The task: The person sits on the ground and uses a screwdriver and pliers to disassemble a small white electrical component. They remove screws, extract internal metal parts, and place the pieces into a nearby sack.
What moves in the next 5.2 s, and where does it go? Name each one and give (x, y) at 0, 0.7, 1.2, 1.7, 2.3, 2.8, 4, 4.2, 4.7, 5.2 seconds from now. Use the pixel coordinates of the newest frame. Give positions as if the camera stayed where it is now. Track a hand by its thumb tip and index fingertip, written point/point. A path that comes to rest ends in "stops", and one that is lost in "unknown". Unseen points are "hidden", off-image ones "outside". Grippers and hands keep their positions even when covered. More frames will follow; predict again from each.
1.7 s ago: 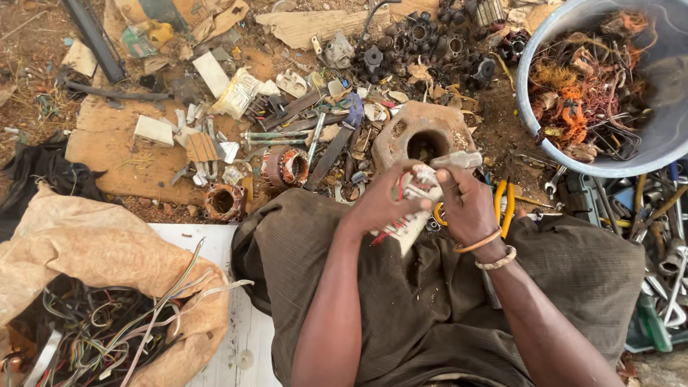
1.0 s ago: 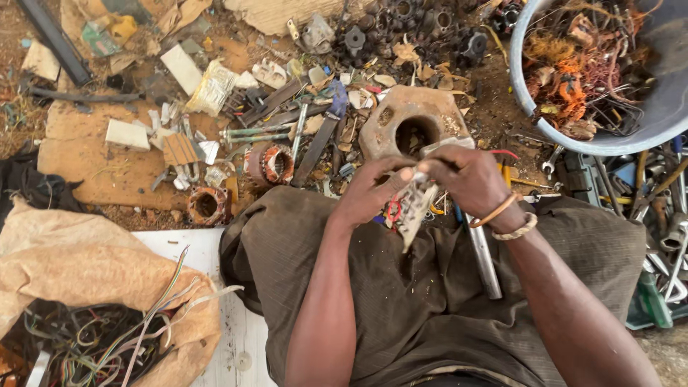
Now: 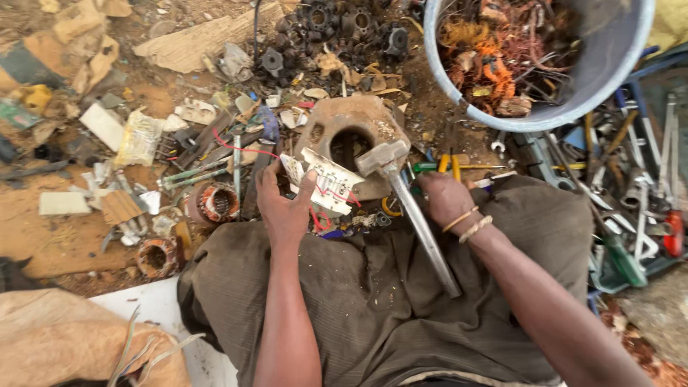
small white electrical switch block: (292, 169) (269, 178) (266, 176) (267, 175) (286, 165) (293, 160) (301, 156) (305, 157) (306, 159) (289, 162)
white plastic switch plate: (331, 183) (311, 168) (311, 167) (309, 170) (320, 151) (322, 146) (329, 153) (330, 153) (336, 153) (341, 151)
red wires: (314, 213) (310, 216) (295, 213) (293, 224) (300, 204) (317, 199) (318, 199) (276, 130) (280, 124) (310, 165)
blue-handled pliers: (412, 178) (412, 178) (412, 178) (412, 178) (426, 137) (423, 141) (348, 224) (347, 224) (351, 225) (351, 235)
green screwdriver with bare steel shaft: hidden (422, 187) (422, 187) (456, 133) (467, 136) stops
left hand: (313, 175)/(281, 162) (280, 181)/(262, 174) (277, 178)/(260, 173) (275, 178)/(264, 169) (299, 175)/(282, 160) (301, 169)/(285, 151) (309, 169)/(292, 147) (313, 171)/(296, 146) (312, 171)/(299, 148) (286, 166)/(294, 150)
right hand: (422, 193)/(416, 180) (418, 173)/(419, 149) (402, 181)/(413, 175) (424, 154)/(420, 146) (429, 152)/(439, 143) (436, 153)/(446, 145) (348, 237)/(339, 200) (344, 236)/(335, 199) (350, 241)/(334, 208) (355, 258)/(336, 233)

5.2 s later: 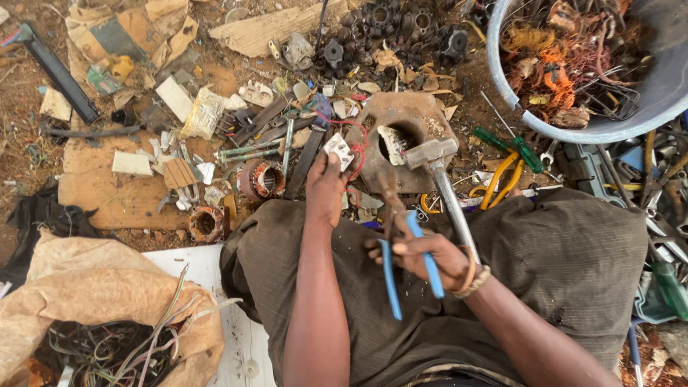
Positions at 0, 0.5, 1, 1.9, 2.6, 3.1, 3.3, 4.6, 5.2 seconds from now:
small white electrical switch block: (339, 151) (345, 157) (337, 156) (325, 166) (330, 173) (342, 169) (342, 174) (347, 176) (339, 169)
red wires: (358, 156) (367, 164) (360, 164) (346, 178) (350, 181) (360, 179) (362, 185) stops
blue-handled pliers: (399, 223) (392, 235) (397, 230) (408, 230) stops
green screwdriver with bare steel shaft: (519, 143) (519, 143) (519, 143) (519, 143) (497, 153) (464, 204) (441, 221) (434, 209) (424, 190)
left hand: (336, 153)/(344, 140) (326, 155)/(347, 145) (322, 152)/(334, 137) (315, 157)/(321, 154) (313, 156)/(336, 160) (328, 153)/(347, 158) (332, 160)/(349, 161) (341, 160)/(355, 165) (328, 154)/(347, 159)
right hand: (396, 248)/(377, 222) (389, 256)/(382, 227) (398, 244)/(389, 238) (495, 194)/(489, 196) (495, 171)/(505, 157) (480, 212)/(483, 193) (452, 228)/(455, 208) (450, 227)/(440, 201) (450, 196)/(448, 182)

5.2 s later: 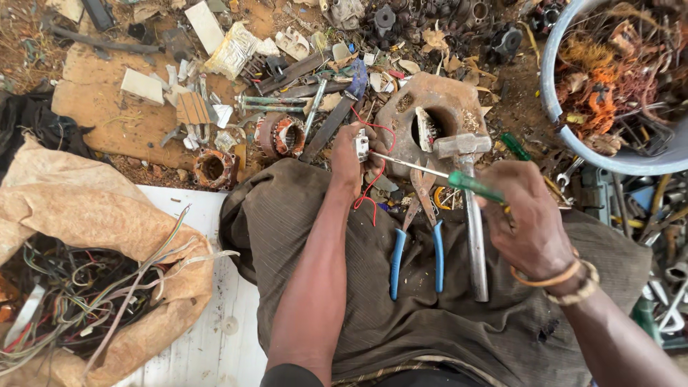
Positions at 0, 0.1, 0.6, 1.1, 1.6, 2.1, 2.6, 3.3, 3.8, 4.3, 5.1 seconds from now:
small white electrical switch block: (361, 144) (364, 143) (375, 145) (381, 145) (389, 141) (389, 147) (363, 148) (381, 157) (398, 167) (394, 177) (371, 152)
red wires: (381, 167) (383, 167) (385, 190) (399, 192) (395, 204) (390, 197) (381, 205) (383, 194) (380, 214) (385, 214) (92, 265)
green screwdriver with bare steel shaft: (457, 180) (462, 178) (479, 144) (489, 133) (400, 158) (433, 151) (378, 247) (409, 186) (421, 176) (420, 176) (208, 293)
left hand: (353, 125)/(372, 135) (357, 125)/(374, 136) (365, 120)/(387, 134) (370, 117)/(393, 133) (380, 122)/(401, 140) (385, 110)/(406, 136) (351, 113)/(379, 123) (371, 136)/(390, 143) (397, 143)/(411, 157) (385, 150)/(402, 166) (354, 119)/(387, 132)
right hand: (480, 191)/(481, 177) (485, 193)/(489, 178) (463, 153)/(487, 128) (464, 126)/(476, 105) (400, 164)/(401, 150) (399, 164)/(398, 157) (324, 253)/(322, 232) (392, 194)/(402, 189) (407, 189)/(425, 192) (417, 188)/(432, 190) (210, 322)/(181, 280)

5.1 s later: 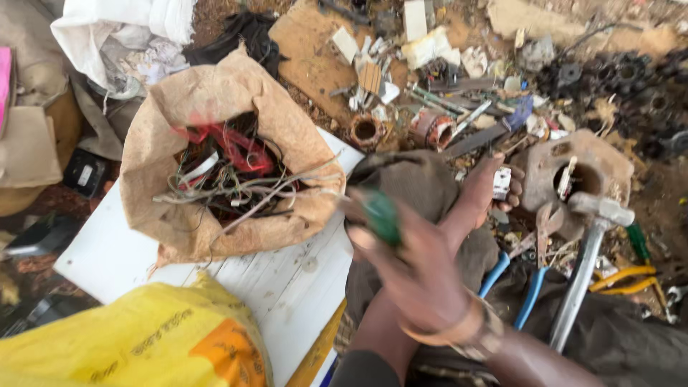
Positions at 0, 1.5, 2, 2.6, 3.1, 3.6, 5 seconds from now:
small white electrical switch block: (501, 183) (499, 186) (509, 202) (508, 212) (489, 184) (496, 190) (493, 194)
green screwdriver with bare steel shaft: (382, 218) (654, 298) (627, 292) (601, 286) outside (584, 281) (584, 281)
green screwdriver with yellow shaft: (640, 245) (640, 245) (640, 245) (640, 245) (631, 239) (623, 233) (626, 312)
left hand: (503, 149)/(525, 172) (499, 159)/(520, 177) (506, 172)/(519, 193) (518, 185)/(518, 194) (492, 159)/(497, 178) (503, 159)/(514, 187) (504, 168)/(508, 185)
right hand: (371, 242)/(367, 198) (665, 317)/outside (516, 215)/(524, 212) (514, 231)/(515, 224) (645, 254)/(635, 238) (607, 240)/(633, 217) (618, 322)/(633, 310)

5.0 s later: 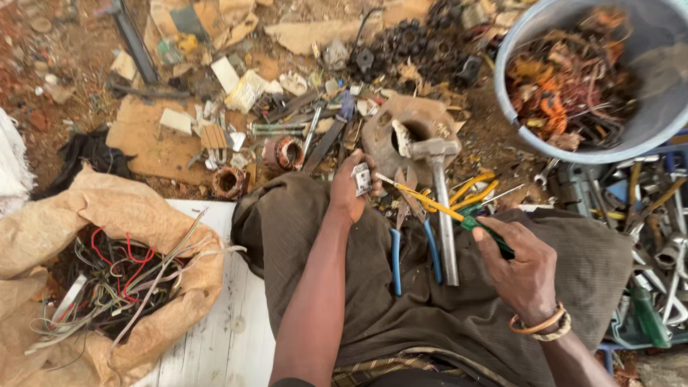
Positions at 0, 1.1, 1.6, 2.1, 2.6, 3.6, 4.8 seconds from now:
small white electrical switch block: (361, 178) (368, 178) (371, 177) (375, 180) (380, 181) (373, 174) (374, 172)
green screwdriver with yellow shaft: (469, 223) (464, 204) (461, 202) (460, 187) (469, 166) (468, 184) (473, 181)
left hand: (356, 153)/(368, 165) (373, 158)/(376, 162) (373, 163)/(382, 169) (376, 162)/(384, 170) (377, 151)/(390, 170) (367, 145)/(381, 163) (368, 145)/(381, 161)
right hand: (476, 233)/(483, 216) (475, 214)/(479, 197) (470, 208)/(483, 201) (480, 195)/(483, 197) (480, 162)/(515, 143) (483, 183)/(514, 178) (487, 180)/(516, 176)

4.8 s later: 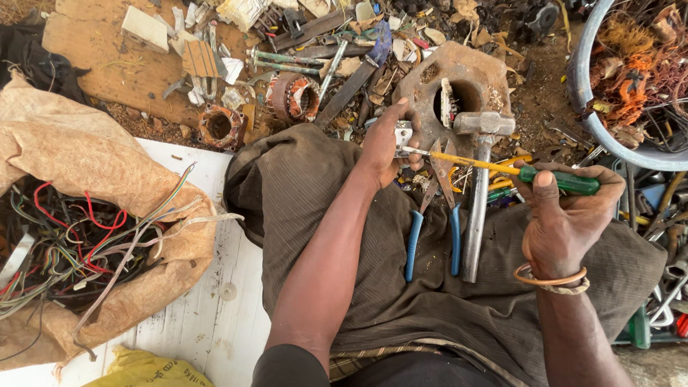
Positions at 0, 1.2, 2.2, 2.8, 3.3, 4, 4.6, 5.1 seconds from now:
small white electrical switch block: (403, 138) (393, 132) (399, 142) (408, 140) (412, 142) (417, 144) (418, 153) (416, 151)
green screwdriver with yellow shaft: (528, 174) (503, 192) (446, 174) (428, 162) (433, 164) (438, 169) (432, 181) (438, 177)
left hand: (402, 102)/(415, 125) (389, 99)/(402, 123) (396, 105)/(413, 123) (407, 106)/(419, 125) (410, 108)/(422, 132) (418, 109)/(425, 139) (433, 113)/(427, 118) (424, 113)/(421, 117)
right hand: (546, 175)/(579, 176) (518, 198)/(537, 190) (423, 158)/(422, 147) (418, 160)/(416, 143) (416, 159)/(421, 148) (424, 167)/(424, 153) (430, 172)/(420, 161) (428, 165)/(423, 149)

